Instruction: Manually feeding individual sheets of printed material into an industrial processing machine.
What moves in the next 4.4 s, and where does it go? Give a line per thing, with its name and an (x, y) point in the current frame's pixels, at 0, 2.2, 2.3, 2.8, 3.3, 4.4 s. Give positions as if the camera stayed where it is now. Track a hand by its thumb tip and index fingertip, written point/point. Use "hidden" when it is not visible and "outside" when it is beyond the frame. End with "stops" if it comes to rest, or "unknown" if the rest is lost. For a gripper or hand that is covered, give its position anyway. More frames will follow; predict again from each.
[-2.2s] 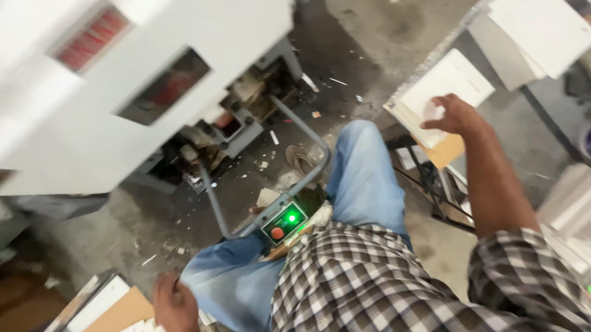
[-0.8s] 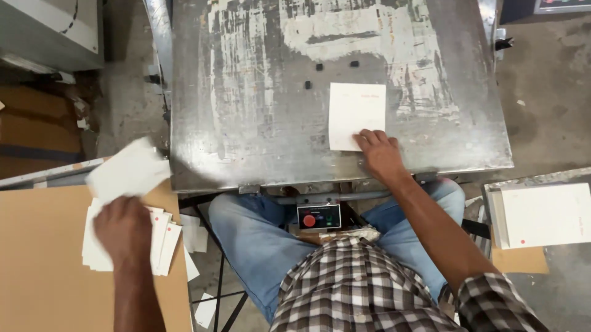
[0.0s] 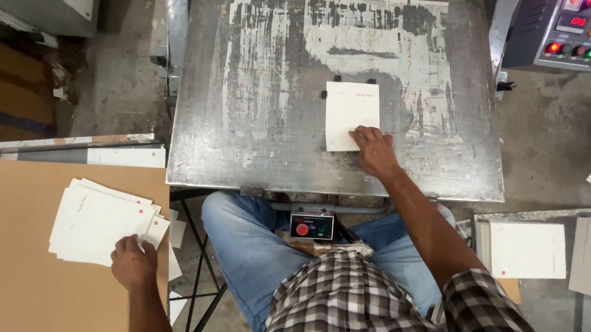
white printed sheet: (102, 224) hidden (130, 224) (130, 224) (130, 224) hidden
white printed sheet: (353, 115) hidden hidden (368, 88) (360, 126) (106, 232)
white printed sheet: (527, 250) (536, 261) (538, 260) (508, 249) (537, 165) (358, 119)
right hand: (365, 149)/(353, 133) (491, 265)/(511, 255) (494, 267)/(509, 258) (529, 264)/(531, 257) (533, 208)/(532, 204) (370, 151)/(358, 137)

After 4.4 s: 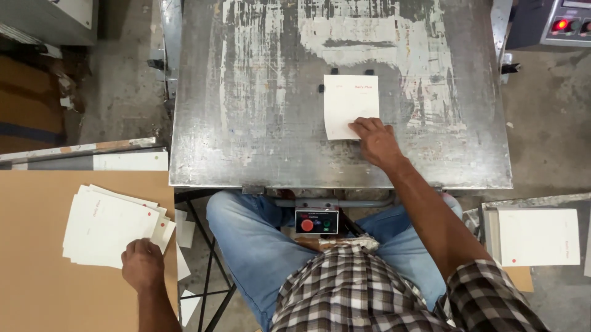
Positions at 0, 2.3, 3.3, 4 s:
white printed sheet: (111, 231) hidden (149, 240) (149, 240)
white printed sheet: (352, 107) hidden (360, 110) (124, 203)
white printed sheet: (538, 237) (538, 238) (578, 207) (361, 111)
left hand: (149, 242)/(149, 242) (196, 228)/(198, 216) (343, 145)/(345, 142) (123, 218)/(125, 224)
right hand: (367, 140)/(354, 126) (498, 246)/(517, 233) (568, 226)/(587, 221) (375, 149)/(363, 131)

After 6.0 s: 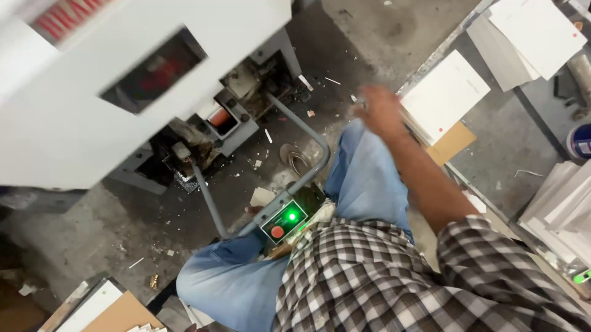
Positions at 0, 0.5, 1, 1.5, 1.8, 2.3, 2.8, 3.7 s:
white printed sheet: hidden hidden hidden (181, 111) (206, 137) (138, 237) outside outside
white printed sheet: (445, 95) (448, 89) (443, 100) (422, 113) (463, 71) (251, 117) (207, 136) (212, 140)
right hand: (354, 110)/(361, 88) (418, 128)/(436, 95) (419, 134)/(429, 104) (441, 113)/(437, 103) (455, 88)/(453, 80) (291, 132)/(270, 127) (249, 149)/(227, 144) (229, 162)/(220, 137)

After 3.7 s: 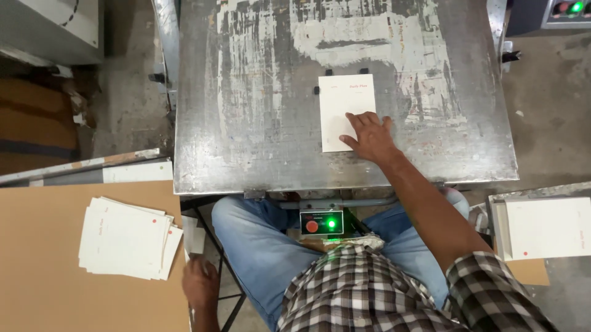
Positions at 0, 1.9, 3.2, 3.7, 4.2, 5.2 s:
white printed sheet: (348, 113) hidden (264, 138) (124, 232) (123, 244) hidden
white printed sheet: (549, 227) (583, 239) (395, 128) (355, 106) (349, 114) (406, 54)
left hand: (208, 262)/(202, 257) (207, 216)/(206, 209) (242, 170)/(244, 168) (157, 240)/(157, 242) (168, 250)/(161, 244) unknown
right hand: (341, 139)/(349, 115) (510, 244)/(535, 229) (398, 164)/(386, 146) (368, 143)/(357, 127) (360, 155)/(355, 130) (501, 199)/(534, 187)

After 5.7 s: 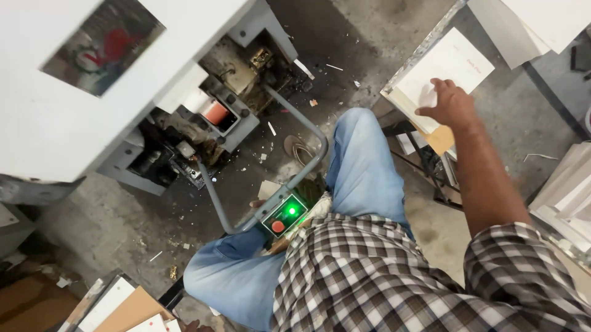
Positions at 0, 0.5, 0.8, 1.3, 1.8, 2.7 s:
white printed sheet: (138, 89) (138, 89) (138, 89) (138, 89) (176, 161) outside
white printed sheet: (447, 74) (447, 81) (458, 80) (476, 54) (309, 58) (211, 124)
right hand: (418, 113)/(437, 79) (420, 120)/(432, 94) (443, 113)/(440, 102) (482, 77)/(479, 70) (325, 93)/(326, 79) (240, 143)/(221, 142)

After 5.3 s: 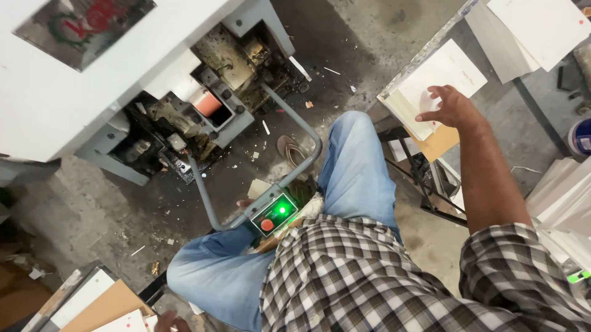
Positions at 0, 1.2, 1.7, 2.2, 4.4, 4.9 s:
white printed sheet: hidden (126, 195) outside outside hidden outside
white printed sheet: (442, 83) (238, 82) (179, 127) (178, 128) hidden hidden
white printed sheet: hidden (416, 91) (416, 91) (416, 91) (445, 84) (435, 97)
right hand: (417, 120)/(430, 89) (299, 107)/(279, 91) (241, 134)/(218, 128) (239, 129)/(219, 128) (418, 119)/(430, 92) (444, 104)/(441, 93)

